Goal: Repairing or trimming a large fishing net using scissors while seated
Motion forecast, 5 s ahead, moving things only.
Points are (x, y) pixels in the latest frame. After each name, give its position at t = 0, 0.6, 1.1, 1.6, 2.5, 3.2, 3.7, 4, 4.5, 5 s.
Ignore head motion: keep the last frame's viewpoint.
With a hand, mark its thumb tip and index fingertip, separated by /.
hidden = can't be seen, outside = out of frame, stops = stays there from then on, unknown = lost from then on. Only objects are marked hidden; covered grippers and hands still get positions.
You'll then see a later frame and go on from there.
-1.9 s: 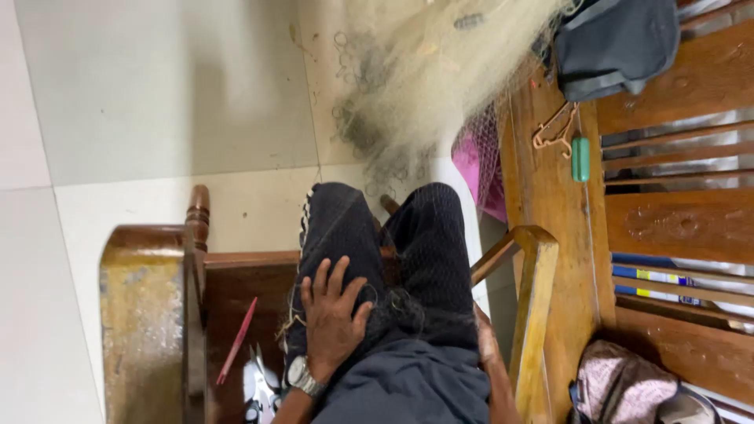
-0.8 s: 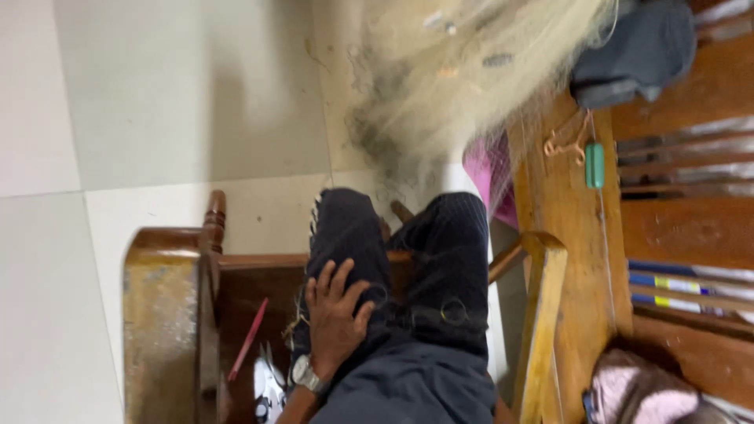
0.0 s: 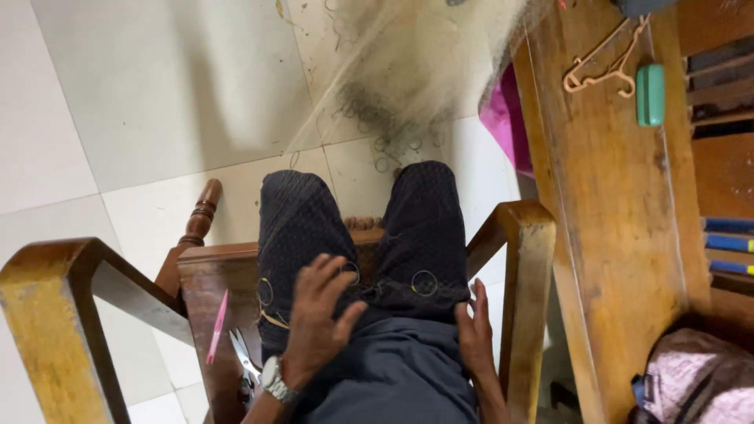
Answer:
black-handled metal scissors: (247, 367) (247, 367) (247, 367) (247, 367) (257, 364) outside (435, 370) (458, 348) (485, 377) (472, 334)
large pale fishing net: (401, 80) (406, 107) (399, 179) (399, 179) (422, 152) (397, 180) (397, 180) (397, 180) (392, 129) (383, 132)
left hand: (361, 303)/(354, 274) (327, 376)/(343, 381) (309, 360)/(320, 351) (226, 345)/(210, 339) (262, 367)/(241, 347) outside/(324, 417) (442, 368)/(436, 359) (451, 302)/(458, 290) (428, 213)/(408, 191) (415, 205)/(404, 206)
right hand: (462, 305)/(479, 281) (437, 370)/(435, 372) (440, 386)/(432, 360) (465, 391)/(461, 381) (437, 339)/(432, 330) (451, 386)/(430, 370) (446, 405)/(426, 351) (462, 391)/(445, 345) (488, 419)/(462, 363) (461, 364)/(455, 322)

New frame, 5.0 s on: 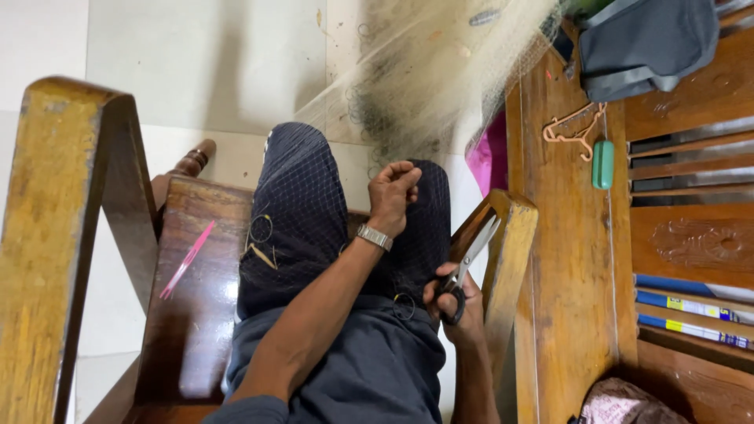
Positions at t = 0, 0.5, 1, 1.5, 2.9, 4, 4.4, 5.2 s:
black-handled metal scissors: (461, 272) (452, 265) (457, 244) (445, 208) (458, 218) (456, 230) (453, 230) (428, 204)
large pale fishing net: (418, 85) (417, 85) (418, 77) (416, 73) (416, 71) (433, 83) (422, 82) (404, 66)
left hand: (420, 171)/(410, 170) (423, 181)/(417, 172) (427, 177)/(426, 167) (428, 177)/(437, 171) (423, 180)/(423, 173) (399, 177)/(396, 167) (412, 170)/(410, 169) (405, 178)/(404, 176)
right hand: (445, 300)/(440, 273) (429, 286)/(433, 263) (426, 269)/(438, 246) (418, 235)/(444, 222) (429, 223)/(440, 218) (426, 257)/(433, 239) (423, 259)/(429, 242) (418, 243)/(440, 234)

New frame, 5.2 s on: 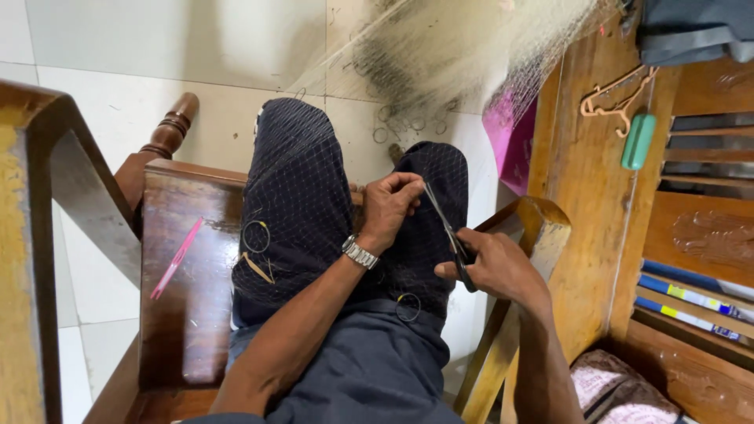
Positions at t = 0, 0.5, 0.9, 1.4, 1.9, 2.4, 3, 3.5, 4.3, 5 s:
black-handled metal scissors: (449, 232) (452, 222) (447, 213) (451, 211) (463, 253) (462, 263) (467, 253) (473, 232) (476, 229) (458, 268)
left hand: (422, 185)/(421, 180) (420, 184)/(422, 180) (422, 188)/(424, 184) (421, 188)/(423, 186) (409, 174)/(411, 177) (419, 181)/(408, 166) (434, 182)/(418, 165) (453, 188)/(439, 180) (460, 191)/(456, 174) (428, 188)/(413, 182)
right hand: (434, 277)/(458, 261) (437, 265)/(468, 252) (437, 245)/(459, 230) (441, 245)/(467, 237) (440, 291)/(440, 268) (439, 287)/(438, 276) (439, 279)/(455, 264) (450, 266)/(481, 247) (455, 257)/(482, 245) (428, 293)/(442, 281)

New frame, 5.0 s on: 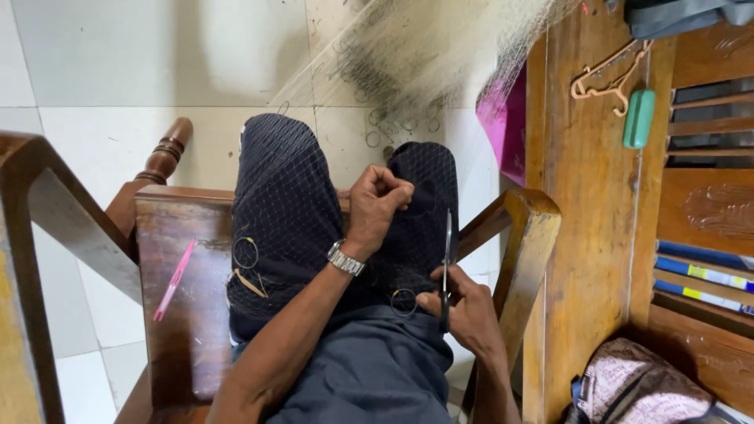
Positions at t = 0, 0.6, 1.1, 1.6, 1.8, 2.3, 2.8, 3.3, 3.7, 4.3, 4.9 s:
black-handled metal scissors: (447, 267) (461, 248) (445, 253) (449, 259) (449, 259) (447, 265) (441, 241) (445, 228) (442, 224) (437, 214) (436, 209)
left hand: (410, 189)/(394, 185) (406, 180)/(392, 180) (407, 183)/(404, 173) (394, 170)/(401, 169) (410, 171)/(413, 170) (414, 193)/(415, 197) (411, 194)/(414, 192) (408, 197)/(410, 196) stops
right hand: (418, 296)/(432, 282) (432, 276)/(439, 259) (417, 280)/(424, 260) (418, 288)/(426, 266) (417, 291)/(424, 266) (424, 295)/(433, 279) (427, 283)/(459, 269) (441, 271)/(470, 260) (438, 265)/(467, 252) (443, 243)/(461, 236) (459, 233)/(456, 227)

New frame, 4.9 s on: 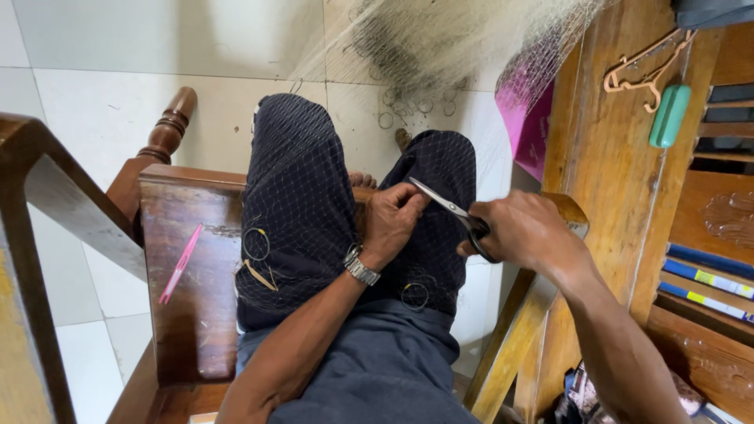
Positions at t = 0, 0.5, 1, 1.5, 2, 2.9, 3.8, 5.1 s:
black-handled metal scissors: (458, 213) (483, 269) (487, 269) (472, 238) (460, 222) (438, 266) (440, 295) (449, 271)
large pale fishing net: (438, 47) (443, 44) (446, 45) (443, 42) (438, 43) (437, 50) (446, 68) (446, 66)
left hand: (423, 194)/(428, 197) (423, 173)/(426, 171) (441, 177)/(444, 178) (429, 187)/(431, 187) (427, 192)/(431, 193) (427, 189)/(429, 176) (439, 188)/(439, 191) (431, 191)/(434, 196)
right hand: (481, 241)/(478, 233) (469, 315)/(495, 291) (469, 311)/(492, 288) (459, 282)/(491, 267) (452, 268)/(482, 258) (419, 309)/(441, 281) (410, 322)/(425, 283) (436, 304)/(424, 279)

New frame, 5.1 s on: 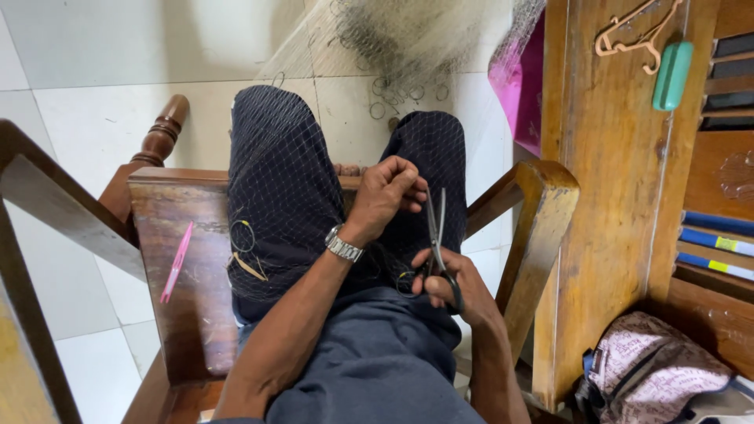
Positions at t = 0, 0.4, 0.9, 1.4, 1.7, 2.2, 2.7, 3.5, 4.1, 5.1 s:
black-handled metal scissors: (437, 250) (450, 245) (443, 238) (431, 228) (428, 210) (429, 208) (456, 243) (438, 233) (444, 244) (446, 238)
large pale fishing net: (415, 40) (414, 41) (406, 41) (403, 40) (399, 36) (396, 35) (410, 44) (409, 40) (405, 37) (401, 29)
left hand: (413, 170)/(417, 176) (416, 163)/(421, 168) (407, 162)/(413, 167) (409, 164)/(415, 166) (407, 164)/(414, 167) (404, 163)/(411, 166) (405, 176)/(412, 170) (408, 175)/(408, 167) (412, 181)/(407, 171) (429, 188)/(421, 185)
right hand: (424, 283)/(413, 260) (438, 276)/(426, 256) (432, 269)/(421, 250) (420, 258)/(414, 247) (411, 233)/(411, 227) (412, 241)/(417, 231) (426, 268)/(429, 242) (404, 254)/(429, 213) (410, 265)/(431, 225) (414, 258)/(443, 233)

